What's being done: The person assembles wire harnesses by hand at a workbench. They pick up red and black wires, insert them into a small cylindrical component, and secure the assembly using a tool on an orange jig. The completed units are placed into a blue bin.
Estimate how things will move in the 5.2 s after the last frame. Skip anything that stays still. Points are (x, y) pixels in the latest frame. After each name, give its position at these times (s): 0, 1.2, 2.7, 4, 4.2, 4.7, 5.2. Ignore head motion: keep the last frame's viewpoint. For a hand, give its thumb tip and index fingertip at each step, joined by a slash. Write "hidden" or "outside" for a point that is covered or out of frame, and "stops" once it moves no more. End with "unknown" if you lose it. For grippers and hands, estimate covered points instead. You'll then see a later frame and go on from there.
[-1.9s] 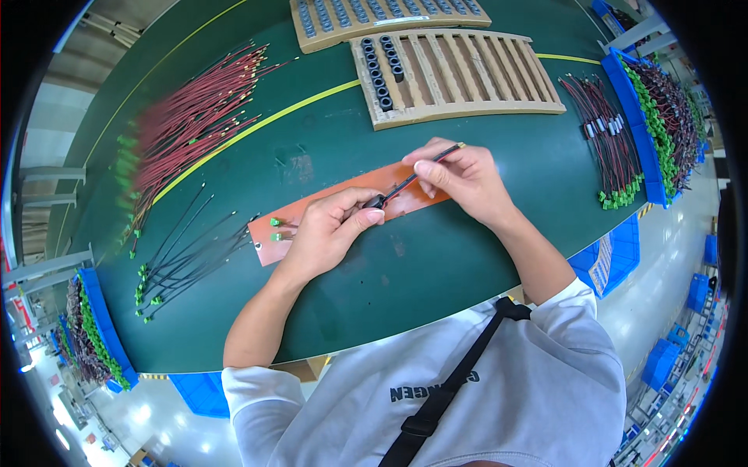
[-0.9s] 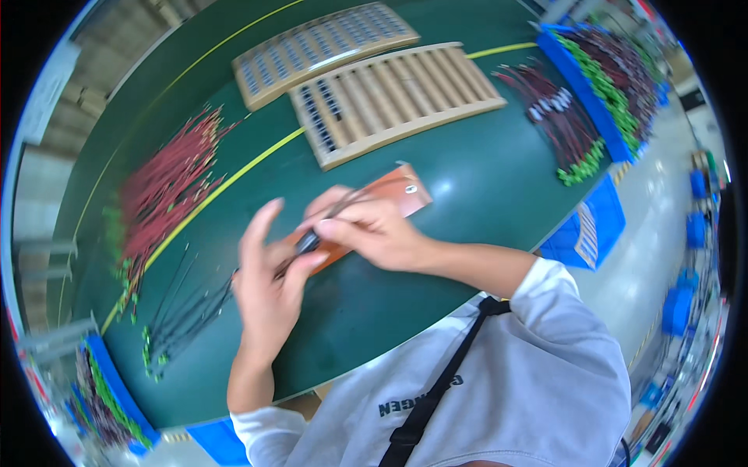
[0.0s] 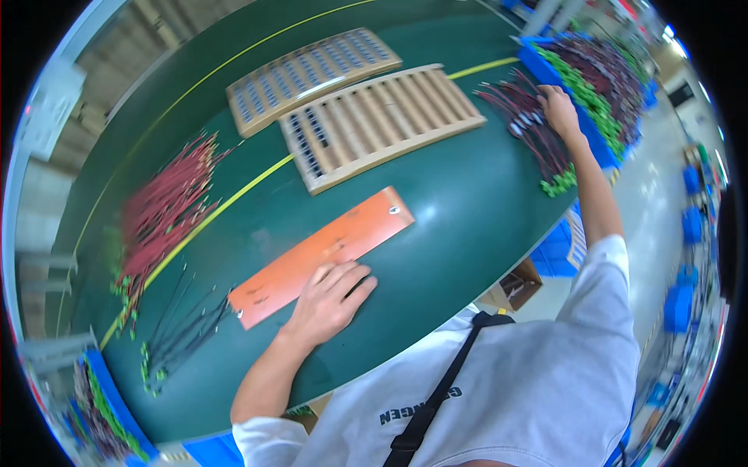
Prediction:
dark cylindrical ferrite core: (325, 144) (325, 144) (331, 143) (383, 159) (385, 154) (344, 208) (334, 231)
red wire with green connector: hidden hidden (73, 324) (290, 273) (288, 279) (295, 279) (301, 282)
black wire with green connector: hidden hidden hidden (286, 278) (284, 284) (292, 285) (298, 288)
left hand: (361, 293)/(373, 280) (170, 253)/(169, 244) (61, 330)/(56, 321) (307, 261)/(309, 256) (307, 271)/(308, 264) (311, 269)/(313, 263) (321, 272)/(323, 266)
right hand: (540, 96)/(540, 87) (347, 121)/(352, 118) (343, 126)/(348, 122) (393, 149)/(387, 145) (396, 144)/(393, 139) (375, 184)/(363, 187) (356, 219)/(338, 194)

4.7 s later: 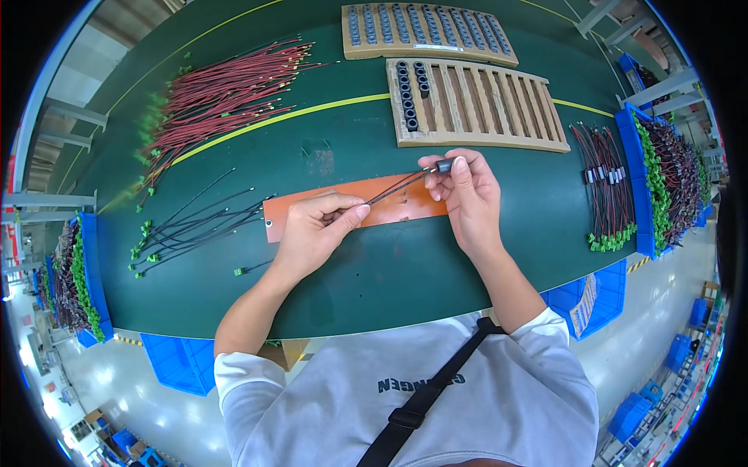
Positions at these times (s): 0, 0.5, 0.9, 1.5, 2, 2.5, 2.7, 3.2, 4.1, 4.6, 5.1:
dark cylindrical ferrite core: (445, 167) (423, 183) (408, 200) (398, 212) (352, 197) (355, 199) (354, 198) (352, 197) (351, 199) (349, 210) (347, 215)
red wire with green connector: (341, 214) (345, 219) (353, 219) (386, 217) (393, 185) (394, 184) (394, 185) (386, 185) (374, 190) (389, 196) (325, 171)
black wire with green connector: (335, 218) (339, 224) (349, 222) (386, 221) (398, 186) (394, 187) (389, 189) (387, 190) (383, 195) (386, 191) (343, 179)
left hand: (363, 210)/(365, 205) (370, 218)/(373, 212) (384, 216)/(388, 215) (334, 239)/(338, 239) (279, 223)/(281, 201) (282, 216)/(281, 196) (284, 215)/(278, 188) (292, 226)/(281, 205) (289, 229)/(289, 216) (295, 225)/(289, 211) (323, 220)/(337, 193)
right hand: (462, 159)/(447, 156) (429, 182)/(420, 151) (426, 187)/(396, 179) (407, 205)/(380, 202) (361, 185)/(339, 184) (364, 187)/(341, 186) (363, 186)/(342, 185) (360, 189)/(342, 188) (359, 193)/(342, 188) (350, 205)/(342, 205) (333, 221)/(337, 215)

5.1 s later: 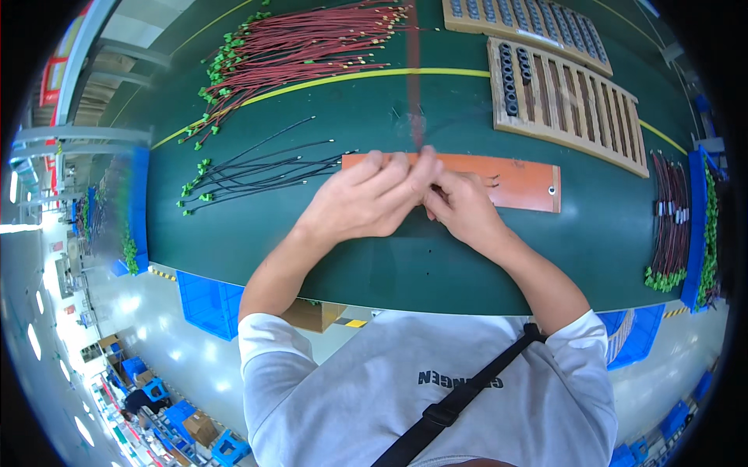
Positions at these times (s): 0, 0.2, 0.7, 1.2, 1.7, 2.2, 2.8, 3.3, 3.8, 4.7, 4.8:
dark cylindrical ferrite core: (432, 188) (430, 190) (429, 186) (427, 181) (428, 179) (428, 179) (427, 178) (431, 170) (434, 168) hidden hidden
red wire with green connector: (417, 138) (397, 161) (384, 131) (394, 125) (395, 130) (393, 131) (401, 138) (405, 137) (416, 176) (452, 198) (455, 197)
black wire with green connector: (435, 149) (402, 164) (387, 134) (396, 127) (399, 134) (396, 136) (405, 141) (409, 141) (417, 180) (447, 201) (451, 198)
left hand: (407, 188)/(429, 163) (360, 161)/(373, 133) (336, 168)/(337, 160) (385, 174)/(377, 170) (386, 188)/(374, 182) (385, 189)/(373, 182) (394, 203)/(382, 200) (415, 193)/(409, 191) (434, 182)/(428, 150) (478, 181)/(477, 181) (477, 179)/(477, 182)
right hand: (415, 192)/(418, 186) (413, 198)/(419, 195) (419, 177)/(421, 178) (420, 158)/(426, 170) (421, 156)/(430, 171) (421, 156)/(430, 170) (422, 156)/(427, 168) (416, 166)/(420, 156) (447, 168)/(445, 159) (500, 178)/(496, 172) (501, 178)/(496, 174)

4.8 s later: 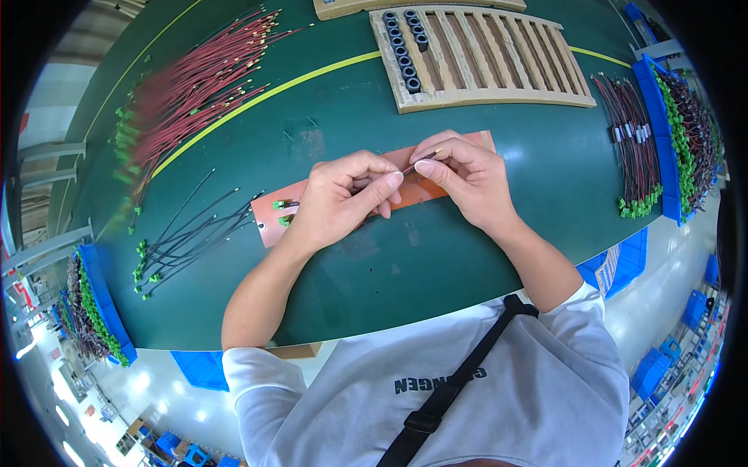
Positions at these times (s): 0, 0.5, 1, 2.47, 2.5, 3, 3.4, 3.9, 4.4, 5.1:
dark cylindrical ferrite core: hidden hidden hidden (367, 188) (367, 187) (369, 188) (401, 178) (401, 179) (399, 179) (405, 181)
red wire with green connector: (376, 204) (369, 211) (369, 214) (364, 173) (364, 173) (369, 175) (399, 175) (400, 175) (398, 174) (407, 175)
black wire with green connector: (373, 208) (366, 214) (365, 218) (369, 183) (369, 183) (372, 183) (400, 181) (401, 181) (395, 176) (404, 179)
left hand: (394, 177)/(397, 179) (389, 179)/(394, 181) (393, 180)/(397, 184) (356, 198)/(348, 188) (358, 199)/(349, 189) (366, 196)/(361, 180) (393, 184)/(393, 159) (397, 187)/(393, 162) (397, 188)/(396, 162) (387, 185)/(404, 166)
right hand: (421, 166)/(416, 162) (421, 161)/(420, 162) (422, 161)/(421, 163) (425, 165)/(440, 171) (425, 165)/(440, 171) (425, 168)/(440, 172) (446, 163)/(461, 170) (445, 162)/(460, 169) (436, 162)/(451, 166) (436, 163)/(450, 166)

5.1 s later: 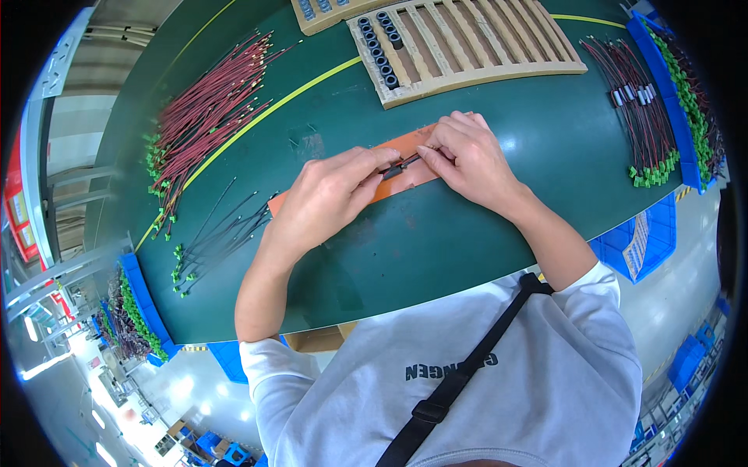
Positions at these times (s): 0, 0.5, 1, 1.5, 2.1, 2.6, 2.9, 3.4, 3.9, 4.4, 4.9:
left hand: (377, 176)/(390, 156) (384, 165)/(382, 157) (374, 190)/(375, 180) (381, 181)/(377, 173) (387, 178)/(381, 162) (382, 169)/(384, 153) (382, 169)/(384, 159) (382, 165)/(384, 159) (380, 168)/(389, 157) (380, 174)/(384, 149) (392, 162)/(395, 141)
right hand: (427, 151)/(440, 152) (425, 150)/(440, 151) (425, 150)/(439, 151) (427, 151)/(442, 152) (452, 136)/(466, 142) stops

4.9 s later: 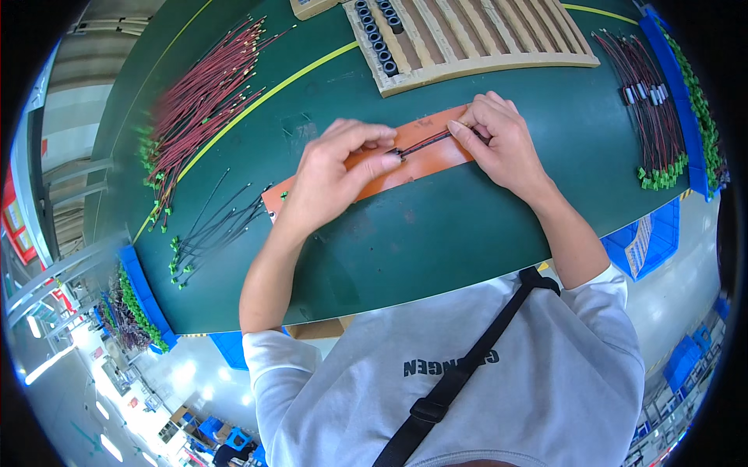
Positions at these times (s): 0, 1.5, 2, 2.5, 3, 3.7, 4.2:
dark cylindrical ferrite core: (393, 155) (370, 163) (383, 179) (377, 170) stops
red wire with green connector: (401, 153) (372, 160) (387, 178) (381, 165) stops
black wire with green connector: (399, 155) (370, 165) (385, 182) (379, 169) stops
left hand: (390, 155)/(394, 132) (372, 175)/(376, 139) (395, 191)/(394, 157) (388, 180)/(390, 152) (371, 169)/(390, 158) (381, 182)/(383, 137) (383, 187)/(385, 150)
right hand: (455, 127)/(471, 134) (441, 83)/(437, 96) (439, 100)/(435, 110) (437, 101)/(429, 110) (441, 99)/(432, 115) (439, 93)/(433, 110) (422, 118)/(414, 111)

